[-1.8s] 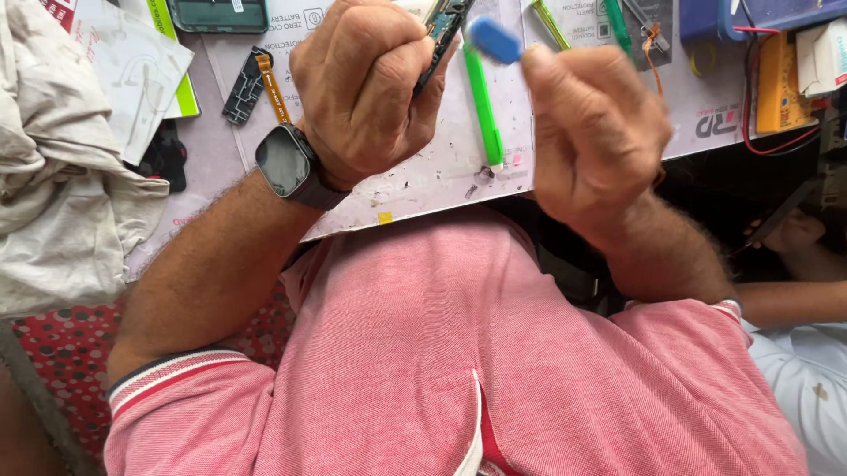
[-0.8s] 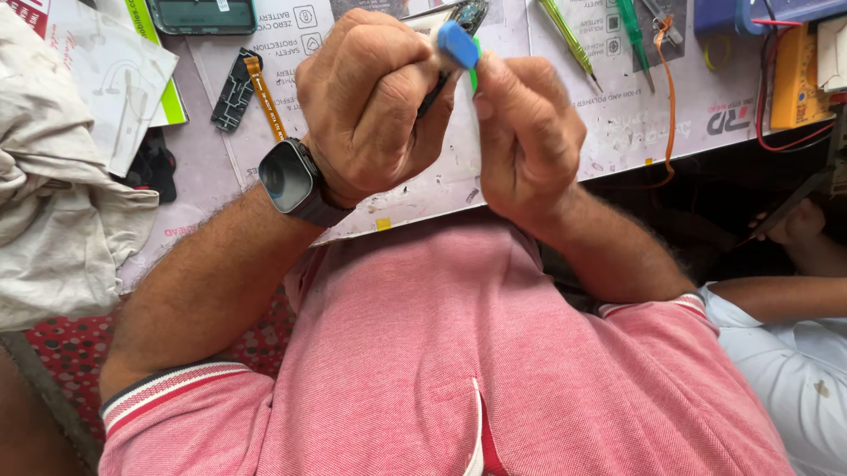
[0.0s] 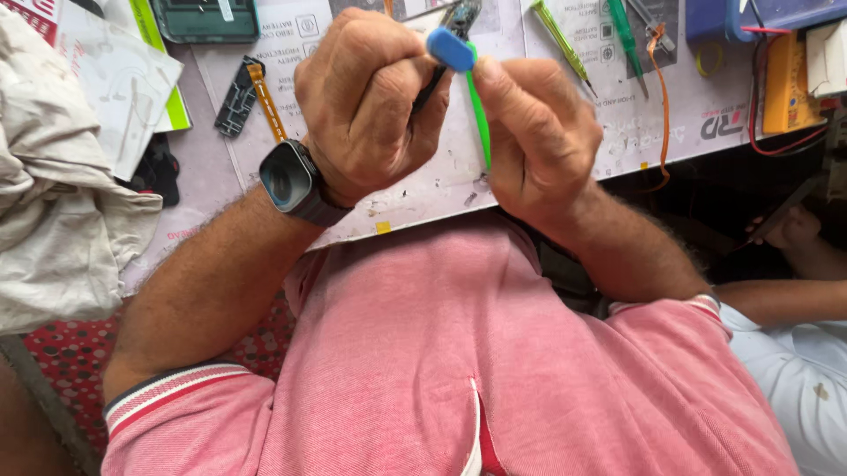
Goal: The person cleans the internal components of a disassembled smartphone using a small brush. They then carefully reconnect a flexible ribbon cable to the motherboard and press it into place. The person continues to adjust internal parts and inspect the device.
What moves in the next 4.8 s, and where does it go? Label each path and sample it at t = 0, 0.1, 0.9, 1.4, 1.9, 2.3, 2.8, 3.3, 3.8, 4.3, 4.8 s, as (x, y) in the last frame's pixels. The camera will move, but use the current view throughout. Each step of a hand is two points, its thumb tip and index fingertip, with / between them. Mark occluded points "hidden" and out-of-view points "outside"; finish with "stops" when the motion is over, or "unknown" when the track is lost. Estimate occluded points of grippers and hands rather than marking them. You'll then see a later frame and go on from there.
small blue brush: (454, 52) (451, 50) (474, 36) (449, 45) (453, 32) (450, 37) (480, 22) (450, 39) (500, 19) (446, 38) (515, 1)
right hand: (483, 91)/(484, 64) (487, 86)/(485, 59) (504, 83)/(504, 53) (480, 88)/(479, 62) (480, 78)/(481, 44) (479, 80)/(480, 51) (508, 64)/(506, 31) (484, 76)/(480, 48) (523, 60)/(525, 34) (484, 83)/(479, 57) (533, 58)/(543, 25)

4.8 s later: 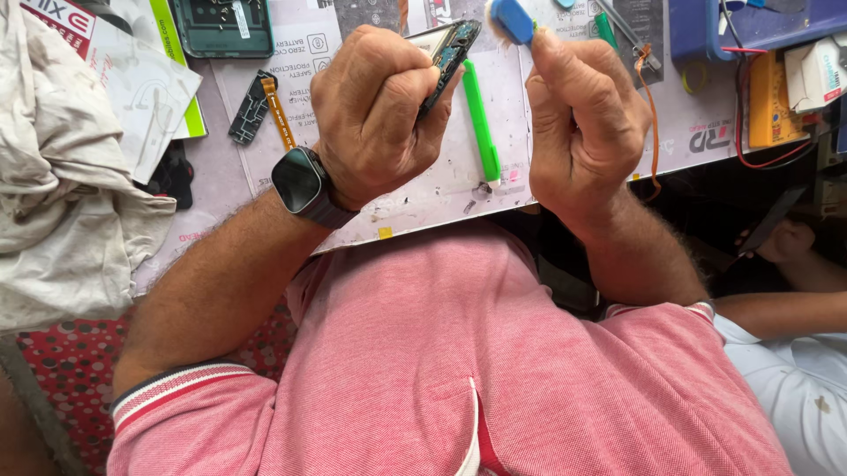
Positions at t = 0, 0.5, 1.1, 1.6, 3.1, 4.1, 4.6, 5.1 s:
small blue brush: (513, 21) (523, 24) (501, 41) (527, 26) (495, 39) (469, 55) (467, 58) (465, 62)
opened smartphone with exposed battery: (434, 49) (442, 56) (450, 59) (451, 54) (437, 45) (433, 43) (435, 37) (437, 37)
left hand: (466, 67)/(435, 80) (461, 82)/(439, 88) (462, 78)/(454, 90) (459, 75)/(451, 80) (469, 57)/(432, 72) stops
right hand: (531, 73)/(539, 43) (570, 84)/(547, 52) (569, 75)/(531, 52) (578, 77)/(548, 52) (536, 68)/(525, 48) (510, 85)/(497, 60) stops

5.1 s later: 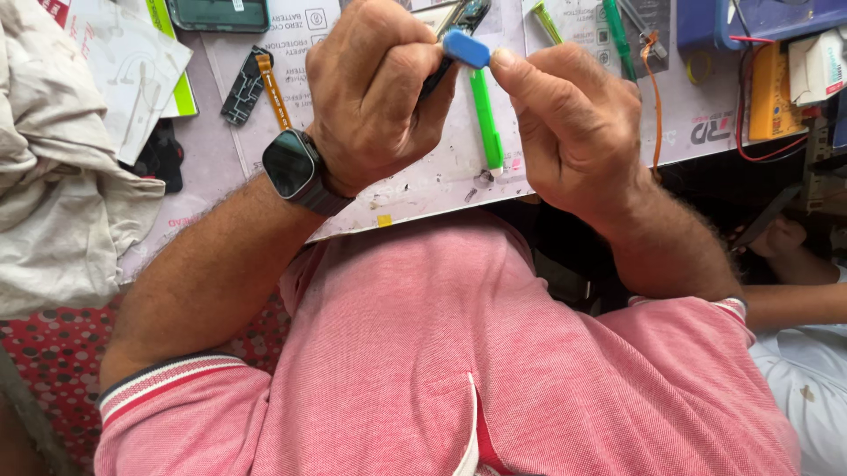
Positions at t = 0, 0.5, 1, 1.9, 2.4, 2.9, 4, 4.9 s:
small blue brush: (468, 50) (496, 28) (471, 33) (478, 21) (471, 30) (479, 29) (511, 41) (479, 35)
left hand: (473, 42)/(436, 61) (468, 40)/(435, 57) (475, 46)/(435, 62) (469, 43)/(437, 59) (460, 39)/(443, 53) (468, 44)/(452, 50) (451, 45)/(437, 53) (467, 31)/(442, 47)
right hand: (518, 75)/(507, 51) (530, 64)/(530, 34) (505, 63)/(499, 39) (509, 58)/(509, 28) (503, 69)/(499, 39) (508, 69)/(506, 40) (535, 81)/(540, 50) (519, 69)/(510, 45)

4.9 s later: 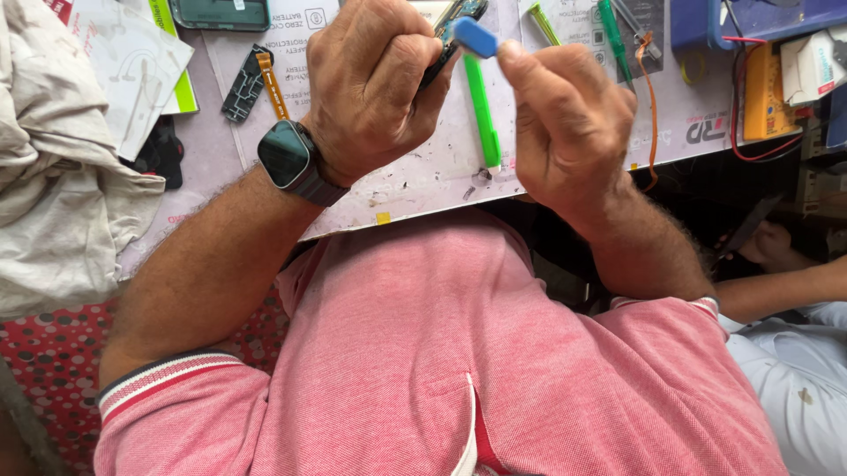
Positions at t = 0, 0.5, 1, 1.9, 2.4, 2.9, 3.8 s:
small blue brush: (478, 38) (474, 45) (467, 40) (593, 33) (516, 41) hidden hidden
opened smartphone with exposed battery: (441, 21) (446, 17) (443, 16) (444, 33) (437, 32) stops
left hand: (466, 33)/(442, 47) (468, 41)/(439, 54) (455, 39)/(433, 53) (446, 37)/(426, 50) (429, 45)/(421, 53) (432, 74)/(437, 78) (370, 20)/outside
right hand: (515, 72)/(507, 47) (509, 77)/(498, 54) (503, 74)/(499, 48) (587, 48)/(592, 35) (527, 51)/(535, 25) (479, 17)/(466, 40) (500, 17)/(498, 21)

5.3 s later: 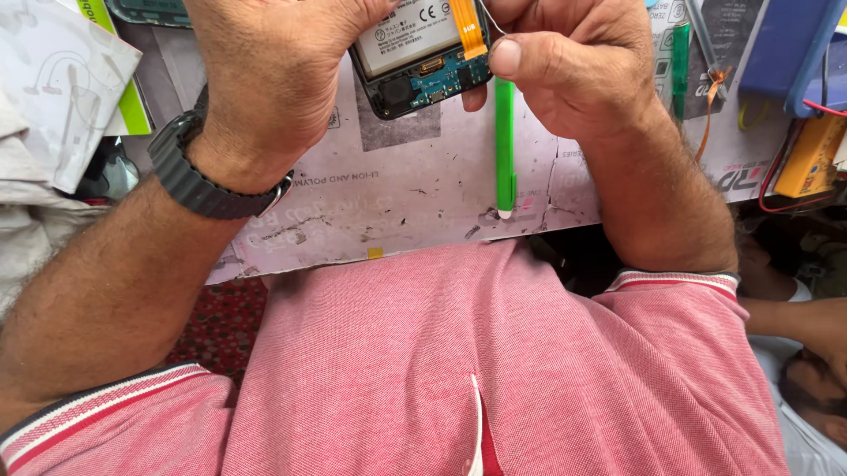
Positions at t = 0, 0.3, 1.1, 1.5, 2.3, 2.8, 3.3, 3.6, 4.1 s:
opened smartphone with exposed battery: (410, 32) (408, 37) (431, 70) (452, 133) (458, 119) (455, 125) (453, 128) (450, 133) (446, 135)
left hand: (385, 7)/(369, 8) outside/(364, 14) (307, 15)/outside (457, 129)/(450, 72) (453, 99)/(439, 60) (442, 84)/(439, 52) (437, 84)/(432, 55) (432, 83)/(431, 56) (430, 86)/(437, 50)
right hand: (508, 54)/(484, 16) (503, 58)/(479, 30) (528, 55)/outside (511, 91)/(465, 15) (483, 96)/outside (494, 97)/outside (507, 109)/(462, 4) (509, 126)/(461, 20) (508, 128)/(461, 24)

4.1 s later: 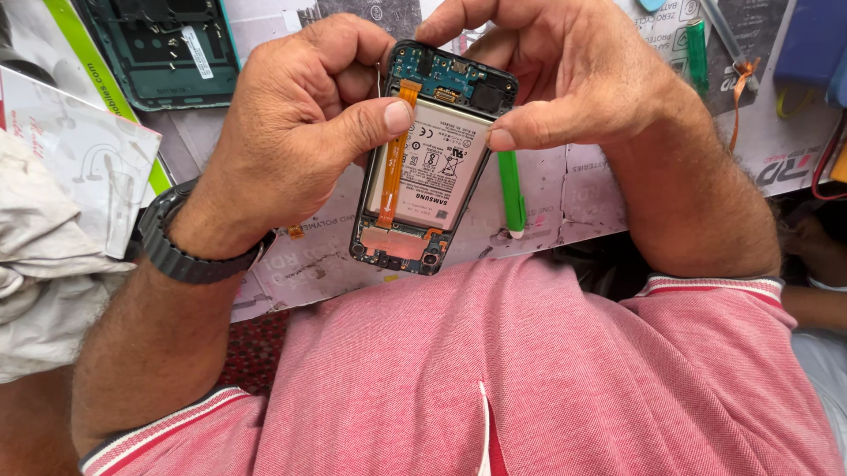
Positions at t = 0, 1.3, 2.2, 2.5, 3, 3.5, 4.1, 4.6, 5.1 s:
opened smartphone with exposed battery: (431, 159) (429, 166) (428, 167) (429, 166) (428, 166) (428, 165) (425, 167) (419, 171) (410, 177)
left hand: (408, 112)/(413, 73) (403, 116)/(406, 78) (407, 117)/(406, 79) (407, 119)/(406, 81) (407, 120)/(406, 82) (411, 124)/(411, 88) (409, 126)/(409, 90) (410, 134)/(411, 98) (411, 147)/(402, 112)
right hand: (495, 146)/(438, 40) (525, 121)/(434, 47) (518, 131)/(435, 50) (515, 131)/(435, 52) (509, 130)/(432, 51) (506, 114)/(431, 50) (493, 119)/(429, 58) (482, 126)/(423, 59) (470, 144)/(423, 67)

